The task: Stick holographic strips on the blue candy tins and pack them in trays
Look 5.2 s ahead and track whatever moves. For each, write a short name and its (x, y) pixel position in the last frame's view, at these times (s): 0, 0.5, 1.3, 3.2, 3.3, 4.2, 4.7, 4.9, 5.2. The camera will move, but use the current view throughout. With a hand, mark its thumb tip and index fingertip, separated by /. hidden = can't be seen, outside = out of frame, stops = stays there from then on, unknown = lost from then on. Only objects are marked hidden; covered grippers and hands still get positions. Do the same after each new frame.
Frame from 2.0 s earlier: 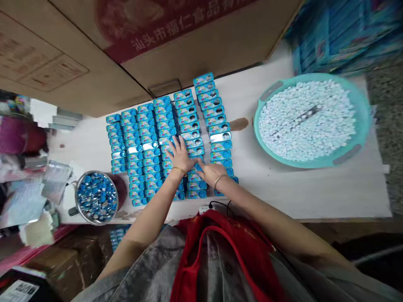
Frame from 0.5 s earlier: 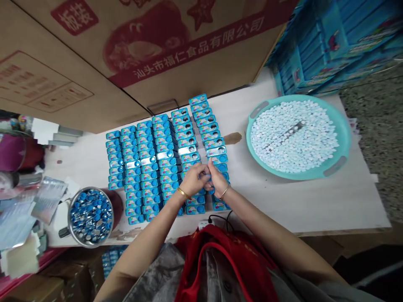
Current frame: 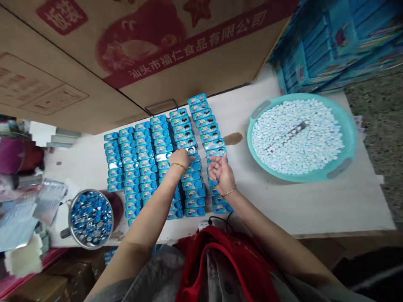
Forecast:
handful of blue metal caps: hidden hidden hidden hidden (84, 268) (210, 240) (210, 193) (206, 179) (205, 165)
left hand: (194, 157)/(188, 159) (208, 167)/(202, 168) (193, 162)/(188, 160) unknown
right hand: (227, 151)/(212, 159) (212, 156)/(209, 147) (199, 197)/(198, 188) unknown

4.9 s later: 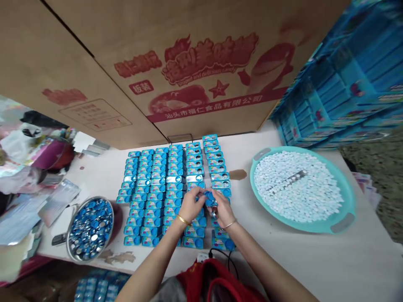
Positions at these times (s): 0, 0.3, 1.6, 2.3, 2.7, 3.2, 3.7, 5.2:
handful of blue metal caps: (212, 205) (212, 191) (213, 181) (211, 180) (212, 177) (214, 175) (214, 173) (214, 168)
round blue cap: hidden hidden hidden (206, 166) (201, 160) (200, 156) stops
left hand: (206, 197)/(207, 196) (199, 171)/(198, 174) (199, 163)/(193, 163) (210, 169)/(208, 171) (203, 161)/(203, 160) (197, 154)/(195, 144) (200, 156)/(193, 140) (197, 150)/(195, 149)
right hand: (211, 190)/(206, 190) (212, 179)/(207, 180) (216, 167)/(209, 168) (210, 164)/(210, 174) (211, 162)/(207, 167) (214, 164)/(209, 167) (215, 160)/(210, 167) (213, 155)/(210, 162)

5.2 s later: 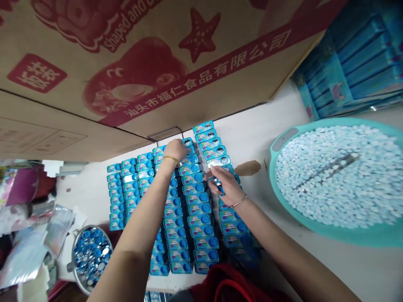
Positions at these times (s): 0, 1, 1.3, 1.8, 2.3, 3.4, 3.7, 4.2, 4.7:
handful of blue metal caps: (217, 184) (213, 179) (211, 180) (216, 176) (229, 171) (229, 178) (239, 180) (238, 179) (241, 188)
round blue cap: hidden hidden hidden (209, 154) (201, 123) (209, 122) stops
round blue cap: hidden hidden hidden hidden hidden hidden hidden (241, 169) (219, 149)
left hand: (188, 151)/(185, 151) (184, 142)/(182, 141) (186, 144)/(177, 142) (207, 151)/(207, 153) (208, 127)/(198, 127) (210, 136)/(201, 137) (229, 149)/(226, 147) (245, 175)/(238, 171) (214, 152)/(221, 152)
right hand: (211, 166)/(209, 173) (213, 162)/(206, 167) (213, 160)/(204, 171) (215, 154)/(209, 166) (235, 152)/(221, 164) (229, 162)/(221, 163) (242, 163)/(233, 154) (242, 160)/(233, 156) (242, 171)/(232, 171)

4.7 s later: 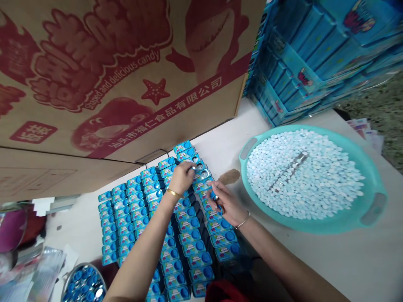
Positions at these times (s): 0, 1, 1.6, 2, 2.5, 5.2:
handful of blue metal caps: (216, 200) (230, 202) (217, 201) (219, 194) (220, 199) hidden
round blue cap: (194, 168) (196, 158) (196, 160) (196, 160) (196, 160) hidden
round blue cap: hidden hidden (207, 182) (200, 166) (202, 168) hidden
left hand: (194, 170)/(200, 169) (197, 160)/(190, 164) (210, 185)/(208, 186) (201, 165)/(195, 167) (221, 198)/(221, 194) outside
right hand: (213, 185)/(209, 186) (229, 187)/(226, 194) (215, 180)/(215, 188) (223, 181)/(210, 182) (224, 183)/(211, 183) unknown

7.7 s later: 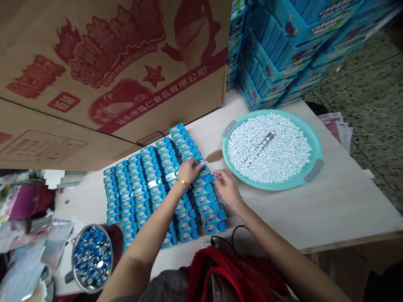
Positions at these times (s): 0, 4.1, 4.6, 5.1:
holographic sticker sheet: (22, 273) (22, 273) (28, 293) (22, 296)
left hand: (203, 165)/(199, 167) outside outside outside

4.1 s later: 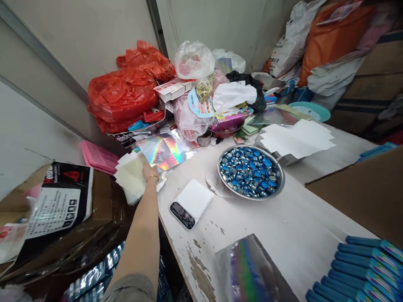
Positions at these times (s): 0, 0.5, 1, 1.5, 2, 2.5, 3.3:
holographic sticker sheet: (165, 151) (163, 149) (187, 163) (265, 267) (236, 240) stops
left hand: (156, 165)/(151, 165) (145, 157)/(144, 158) (175, 204)/(173, 193) unknown

